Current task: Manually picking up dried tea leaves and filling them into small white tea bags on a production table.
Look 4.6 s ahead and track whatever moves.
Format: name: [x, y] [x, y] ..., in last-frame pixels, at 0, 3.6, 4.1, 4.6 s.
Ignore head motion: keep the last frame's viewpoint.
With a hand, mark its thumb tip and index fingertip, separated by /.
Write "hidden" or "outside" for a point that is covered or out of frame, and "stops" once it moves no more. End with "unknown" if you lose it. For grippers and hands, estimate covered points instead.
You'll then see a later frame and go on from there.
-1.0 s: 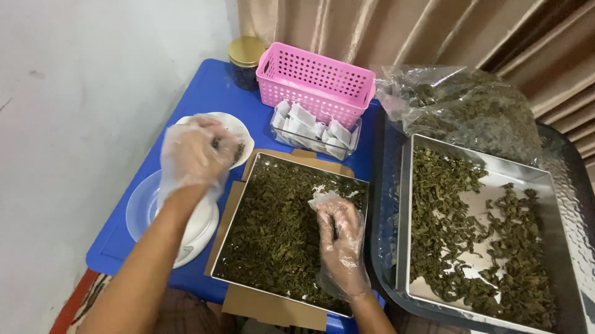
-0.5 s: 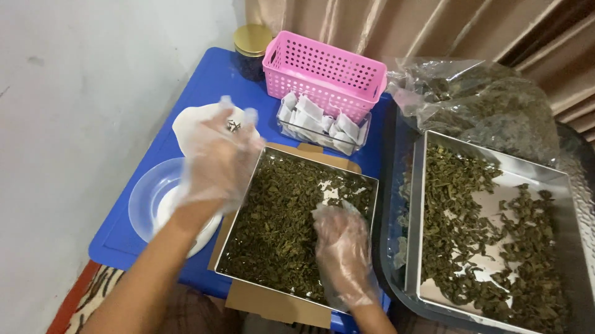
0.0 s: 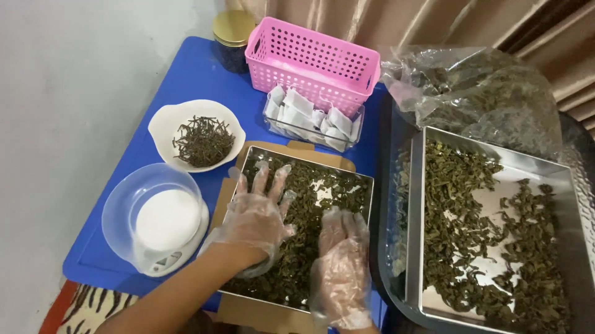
left hand: [296, 234]/[297, 183] [290, 233]/[286, 189] [289, 235]/[283, 183] [289, 236]/[280, 183]
right hand: [326, 256]/[355, 216] [330, 198]/[320, 186] [368, 185]/[351, 199] [328, 215]/[333, 192]

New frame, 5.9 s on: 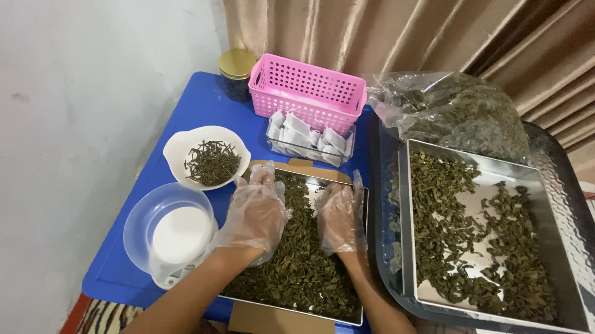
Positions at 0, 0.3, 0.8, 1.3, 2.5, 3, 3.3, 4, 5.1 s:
small dried tea stem: hidden [316, 199] [302, 203] [201, 148] hidden hidden hidden hidden hidden
left hand: [284, 213]/[278, 186] [283, 194]/[284, 180] [294, 207]/[288, 207] [224, 155]/[217, 155] [265, 222]/[277, 197] [260, 219]/[279, 196] [265, 222]/[279, 197] [289, 202]/[287, 197] [235, 161]/[227, 133]
right hand: [324, 195]/[329, 201] [320, 207]/[325, 192] [307, 224]/[310, 210] [317, 210]/[323, 210] [319, 200]/[325, 196] [332, 186]/[327, 191] [331, 195]/[333, 196] [303, 208]/[301, 209] [329, 236]/[333, 200]

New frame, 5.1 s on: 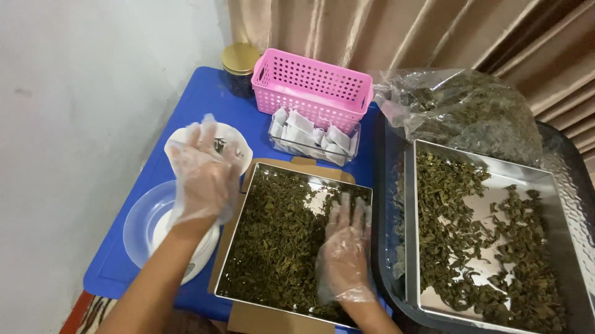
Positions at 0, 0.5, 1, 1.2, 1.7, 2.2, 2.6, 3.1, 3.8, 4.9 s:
left hand: [235, 161]/[227, 131] [271, 193]/[274, 158] [275, 196]/[278, 165] [283, 199]/[284, 174] [302, 201]/[297, 194] [301, 217]/[297, 209] [291, 204]/[284, 205] [212, 157]/[205, 147] [265, 187]/[252, 150] [274, 212]/[274, 174]
right hand: [331, 238]/[336, 202] [331, 208]/[354, 187] [314, 196]/[322, 186] [313, 204]/[317, 201] [307, 208]/[304, 208] [308, 210]/[307, 211] [307, 206]/[306, 209] [319, 211]/[314, 205] [313, 207]/[317, 205] [314, 212]/[322, 217]

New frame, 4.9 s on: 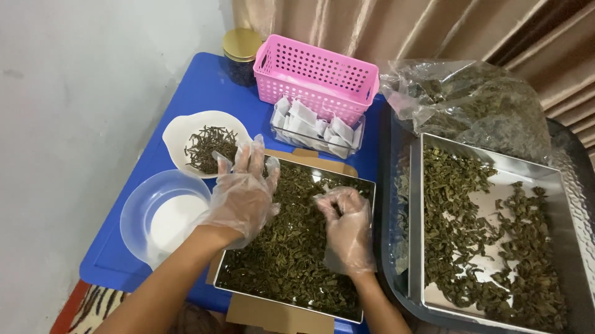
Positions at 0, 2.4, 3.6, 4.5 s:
small dried tea stem: hidden [291, 195] [315, 205] hidden
left hand: [277, 204]/[277, 165] [290, 200]/[289, 190] [308, 209]/[300, 211] [265, 181]/[281, 187]
right hand: [317, 205]/[325, 211] [321, 224]/[311, 215] [327, 214]/[330, 208] [327, 211]/[316, 205]

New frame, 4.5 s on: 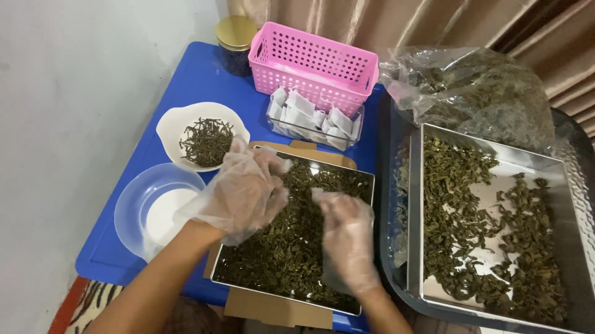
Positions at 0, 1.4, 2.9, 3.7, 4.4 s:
left hand: [262, 175]/[278, 181] [227, 138]/[261, 150] [249, 193]/[267, 168] [253, 221]/[276, 200] [263, 200]/[285, 178]
right hand: [326, 205]/[315, 199] [326, 202]/[314, 204] [337, 222]/[304, 185] [325, 215]/[294, 190] [324, 210]/[301, 193]

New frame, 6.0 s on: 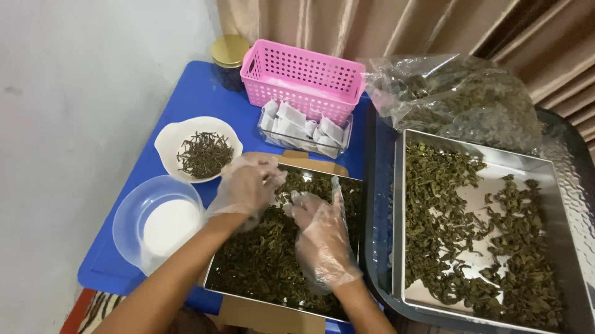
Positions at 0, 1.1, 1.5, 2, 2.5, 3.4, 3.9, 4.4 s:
left hand: [286, 181]/[273, 180] [289, 196]/[300, 191] [299, 201]/[295, 203] [255, 178]/[257, 166] [250, 203]/[233, 161] stops
right hand: [298, 222]/[294, 199] [309, 208]/[309, 209] [305, 210]/[303, 211] [304, 212]/[302, 207] [308, 233]/[249, 218] [290, 227]/[255, 207] [315, 229]/[260, 206] [277, 243]/[307, 173]

